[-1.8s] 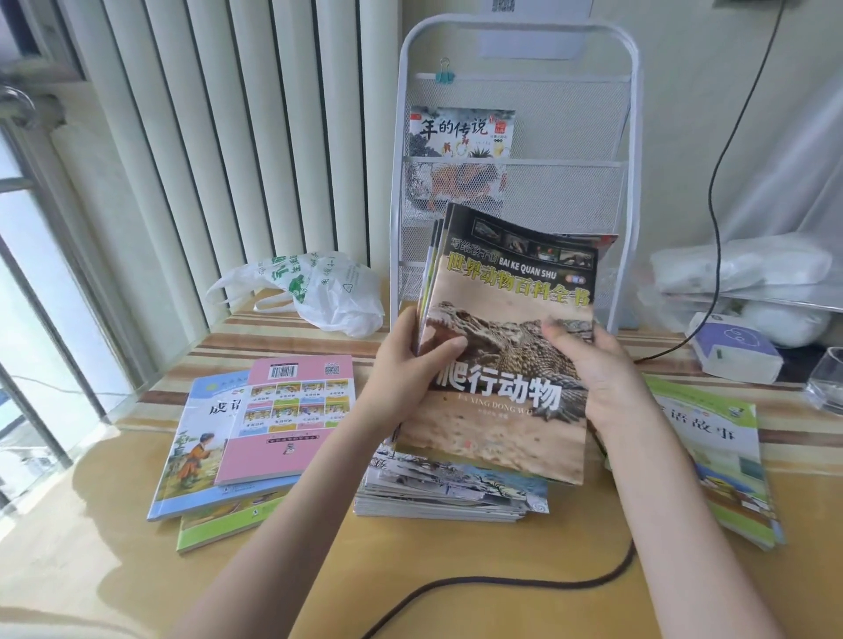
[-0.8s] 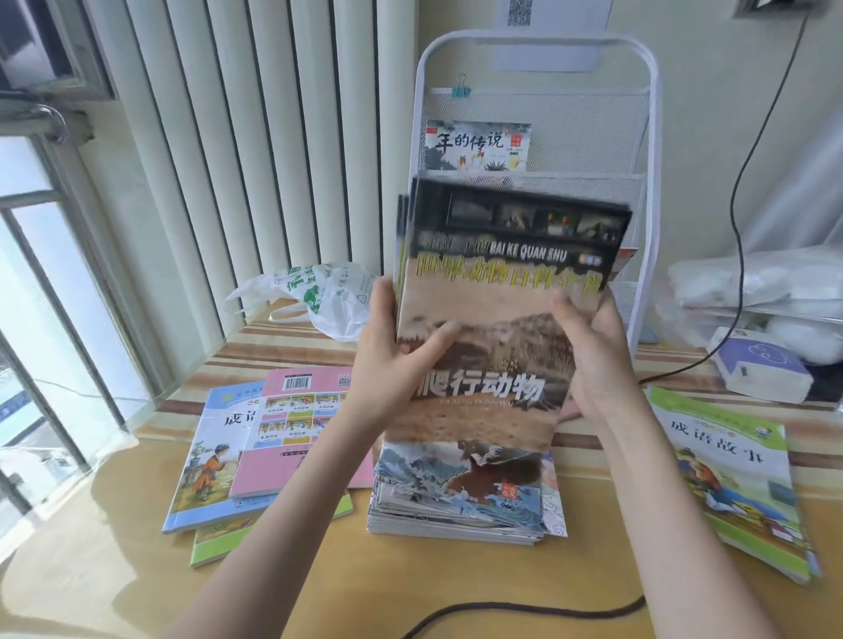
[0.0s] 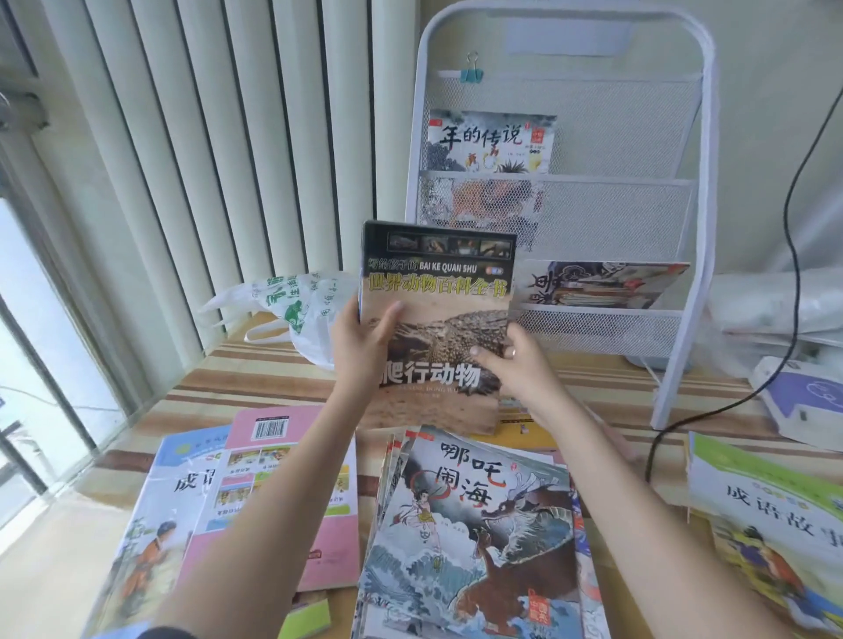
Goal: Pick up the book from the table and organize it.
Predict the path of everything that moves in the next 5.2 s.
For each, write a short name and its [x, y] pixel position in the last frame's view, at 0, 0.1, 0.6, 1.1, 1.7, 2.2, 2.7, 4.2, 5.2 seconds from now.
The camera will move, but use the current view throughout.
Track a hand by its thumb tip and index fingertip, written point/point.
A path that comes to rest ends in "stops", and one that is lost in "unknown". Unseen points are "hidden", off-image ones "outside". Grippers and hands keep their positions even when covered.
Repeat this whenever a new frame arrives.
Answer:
stack of reptile encyclopedia books: [435, 329] [425, 337] [424, 335] [422, 331] [429, 334] [422, 343] stops
pink and orange idiom story books: [529, 431] [529, 431] [545, 395] [563, 405] [577, 395] [638, 410] [697, 365] [800, 538] outside
green idiom story book stack: [771, 534] [771, 534] [771, 534] [771, 534] [771, 534] [771, 534] [771, 534] [832, 592] outside
left hand: [399, 301]/[388, 313] [391, 309]/[380, 328] [390, 306]/[376, 325] [392, 303]/[363, 329] [402, 323]/[342, 265] [592, 405]/[581, 333] [576, 336]/[567, 317] [725, 437]/[692, 444] [751, 467]/[770, 482]
right hand: [467, 343]/[500, 320] [465, 356]/[485, 348] [487, 438]/[475, 407] [520, 457]/[504, 422] [607, 399]/[577, 384] [638, 370]/[618, 374] [652, 350]/[799, 272] outside outside

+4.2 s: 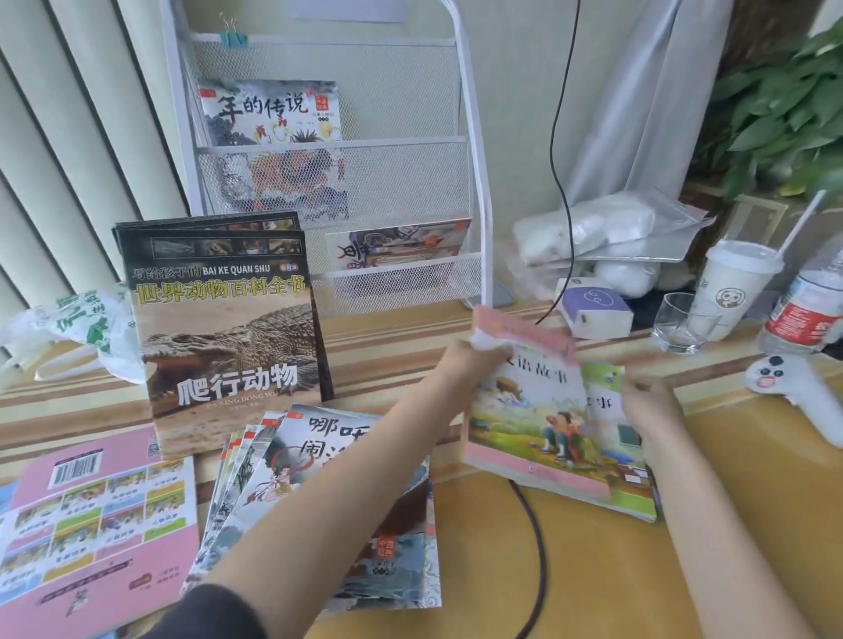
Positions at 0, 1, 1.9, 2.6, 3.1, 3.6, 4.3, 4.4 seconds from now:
pink and orange idiom story books: [529, 406] [598, 419] [633, 364] [613, 398] [624, 397] [391, 399] [280, 466] [280, 466]
green idiom story book stack: [616, 441] [589, 492] [546, 304] [605, 288] hidden hidden hidden hidden
pink idiom crossword book: [86, 534] [86, 534] [86, 534] [86, 534] [86, 534] [86, 534] [121, 522] [117, 519]
left hand: [516, 348]/[501, 361] [540, 367]/[553, 374] [606, 363]/[593, 332] [604, 353]/[568, 339] [614, 371]/[575, 355] [314, 309]/[325, 374] [126, 509]/[10, 491] [93, 502]/[5, 515]
right hand: [618, 375]/[628, 382] [624, 401]/[649, 380] [684, 347]/[685, 309] [642, 348]/[655, 338] [645, 367]/[648, 365] [420, 332]/[413, 341] [265, 396]/[308, 408] [264, 395]/[314, 405]

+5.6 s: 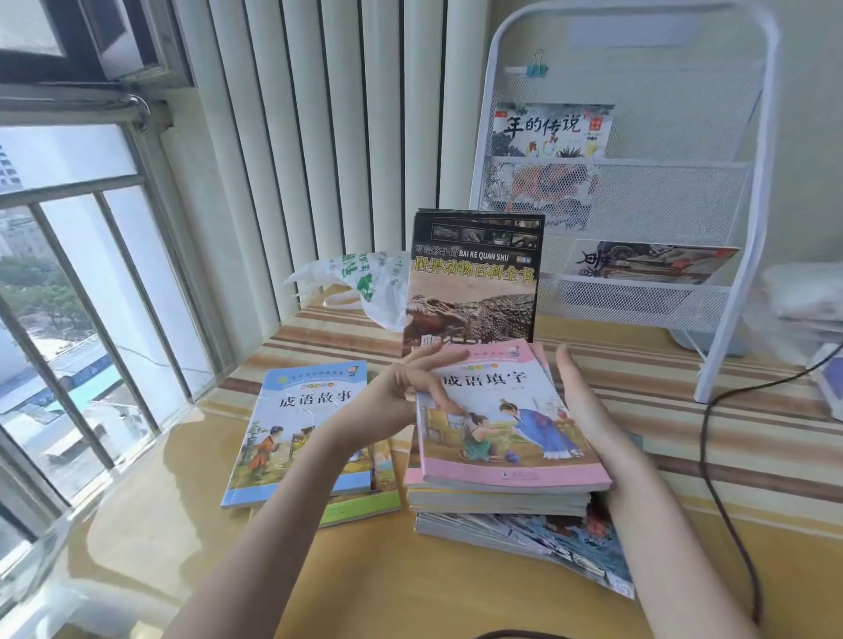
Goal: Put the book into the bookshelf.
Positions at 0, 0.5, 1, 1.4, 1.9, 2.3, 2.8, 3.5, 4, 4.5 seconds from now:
pink idiom crossword book: [503, 416] [499, 424] [497, 425] [499, 423] [513, 485] [589, 499] [458, 284] hidden hidden hidden
blue and green idiom story books: [303, 437] [324, 438] [334, 435] [352, 312] [460, 332] [494, 416] [569, 341] [615, 308] [679, 347] [670, 347]
left hand: [441, 417]/[468, 415] [341, 416]/[276, 387] [328, 403]/[290, 395] [333, 248]/[304, 240] [428, 276]/[416, 270] [476, 351]/[442, 331] [531, 302]/[493, 240] [571, 287]/[557, 275] [653, 338]/[623, 322] [650, 344]/[611, 331]
right hand: [559, 354]/[543, 355] [508, 383]/[507, 392] [508, 379]/[507, 386] [510, 381]/[513, 389] [518, 378]/[498, 408] [514, 372]/[509, 385] [634, 309]/[599, 289] [656, 296]/[648, 285] [733, 302]/[726, 297] [703, 297]/[762, 295]

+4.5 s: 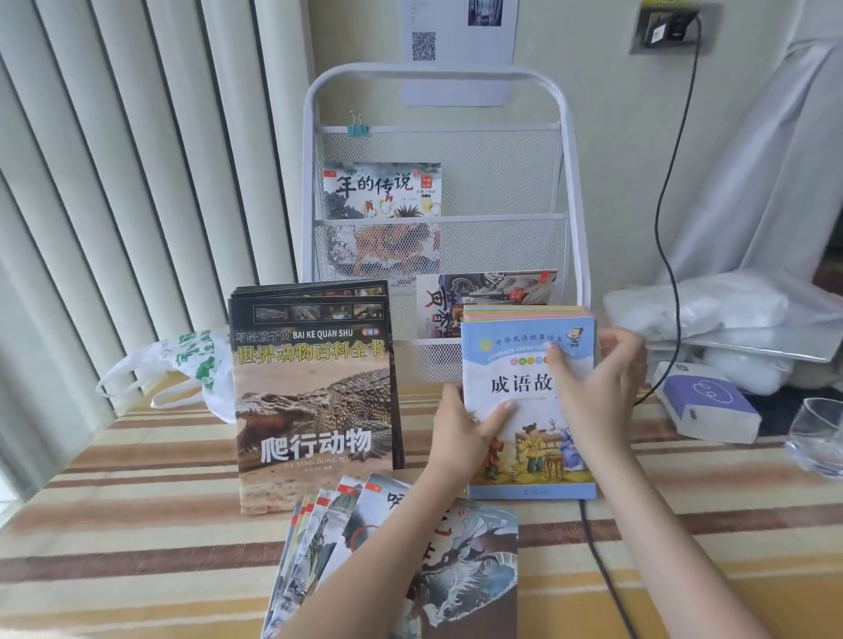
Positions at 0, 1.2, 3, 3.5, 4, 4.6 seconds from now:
Legend of Nian picture book: [382, 221] [386, 226] [426, 194] [393, 412] [308, 452] outside
Huang Xiang picture book: [485, 296] [460, 269] [414, 305] [409, 533] outside outside
left hand: [512, 403]/[477, 391] [399, 205]/[396, 148] [485, 139]/[415, 164] [431, 389]/[365, 396] [357, 411]/[385, 397] [334, 472]/[334, 434]
right hand: [549, 349]/[596, 340] [449, 264]/[459, 272] [342, 318]/[329, 248] [314, 506]/[272, 506] [357, 445]/[361, 428] [521, 491]/[521, 487]

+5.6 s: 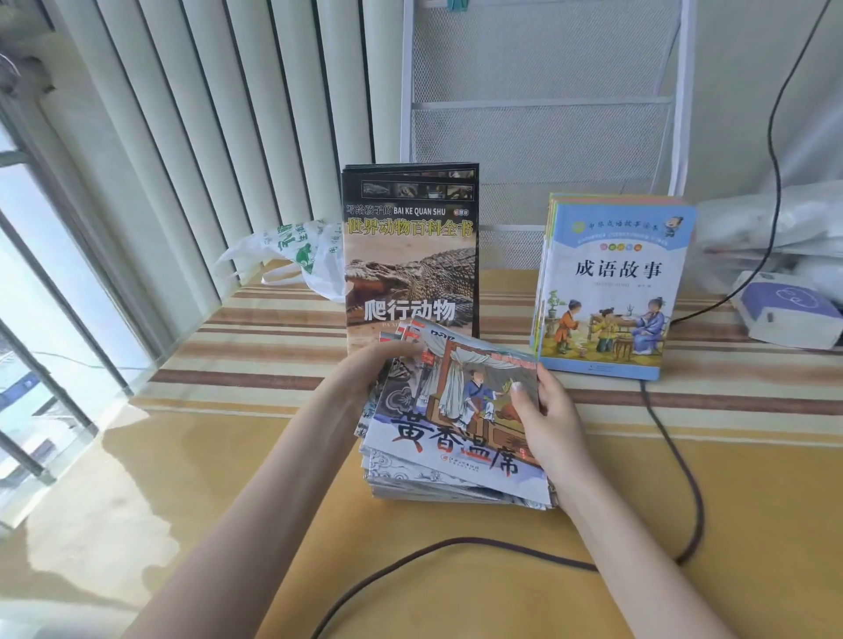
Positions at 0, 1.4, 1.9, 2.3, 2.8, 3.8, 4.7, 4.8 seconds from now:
stack of reptile encyclopedia books: [411, 257] [411, 257] [411, 257] [411, 257] [411, 257] [425, 267] [484, 300] [497, 360]
Huang Xiang picture book: [461, 411] [561, 399] [552, 404] [395, 417] [313, 439] [329, 435] stops
stack of folk tale picture books: [448, 477] [589, 293] [467, 402] [389, 504] [307, 536] [332, 524] stops
left hand: [432, 350]/[418, 362] [492, 303]/[476, 299] [520, 343]/[474, 337] [384, 365]/[365, 402] [308, 380]/[289, 419] [405, 253]/[386, 255] [464, 222]/[410, 229] [467, 293]/[428, 307]
right hand: [513, 381]/[537, 353] [626, 338]/[590, 333] [572, 332]/[567, 351] [431, 348]/[456, 366] [357, 370]/[412, 414] [448, 261]/[487, 257] [526, 232]/[557, 232] [513, 298]/[551, 288]

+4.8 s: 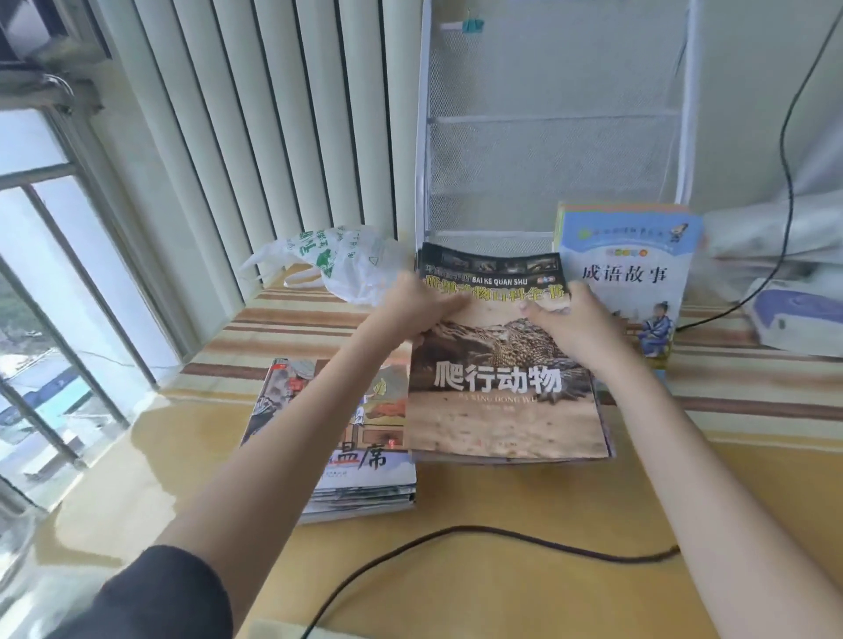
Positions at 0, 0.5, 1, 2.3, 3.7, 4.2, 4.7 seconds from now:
stack of reptile encyclopedia books: [503, 358] [508, 459] [495, 459] stops
blue and green idiom story books: [630, 283] [630, 283] [614, 288] [695, 350] [716, 457] stops
white mesh book rack: [557, 138] [557, 138] [557, 138] [557, 138] [546, 138] [524, 145] [515, 154]
left hand: [474, 293]/[437, 307] [474, 395]/[434, 373] [614, 284]/[578, 300] [700, 341]/[650, 314] [434, 179]/[409, 195] [388, 186]/[382, 218] [371, 198]/[367, 240]
right hand: [518, 299]/[555, 290] [517, 395]/[569, 372] [628, 278]/[662, 279] [757, 307]/[746, 308] [653, 195]/[674, 211] [658, 208]/[646, 233] [659, 222]/[642, 255]

